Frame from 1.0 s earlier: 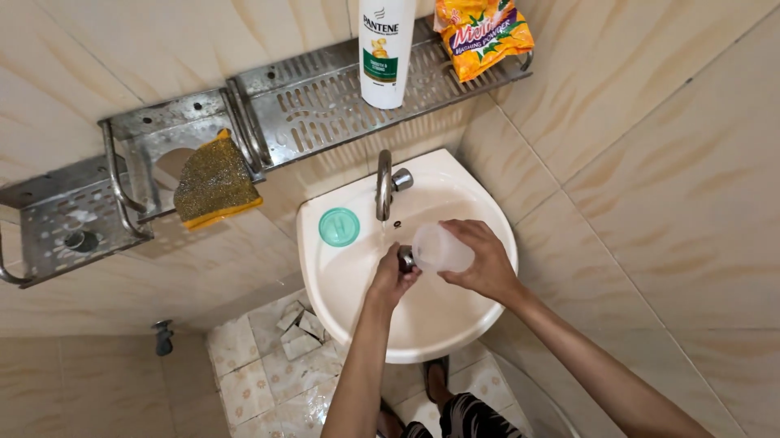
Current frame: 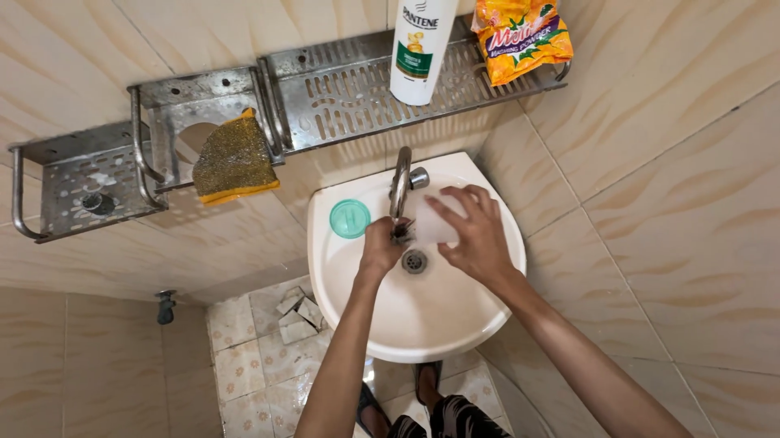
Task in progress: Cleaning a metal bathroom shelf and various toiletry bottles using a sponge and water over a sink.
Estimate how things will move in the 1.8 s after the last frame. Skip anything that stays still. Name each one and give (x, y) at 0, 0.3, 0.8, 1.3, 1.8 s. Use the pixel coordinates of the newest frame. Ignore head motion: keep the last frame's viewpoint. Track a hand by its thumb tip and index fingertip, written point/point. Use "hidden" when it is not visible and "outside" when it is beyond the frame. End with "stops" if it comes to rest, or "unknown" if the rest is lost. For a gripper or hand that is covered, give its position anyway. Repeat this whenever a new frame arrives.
translucent plastic cup: (438, 221) (441, 222) (439, 229) (415, 257) (409, 238)
small dark glass bottle: (400, 231) (399, 237) (395, 241) (347, 218) (340, 123)
left hand: (408, 240)/(404, 221) (406, 222)/(406, 233) (398, 225)/(399, 245) (366, 220)/(347, 198) (361, 136)/(337, 102)
right hand: (442, 247)/(426, 199) (439, 251)/(445, 197) (431, 255)/(448, 201) (402, 282)/(433, 231) (390, 260)/(437, 209)

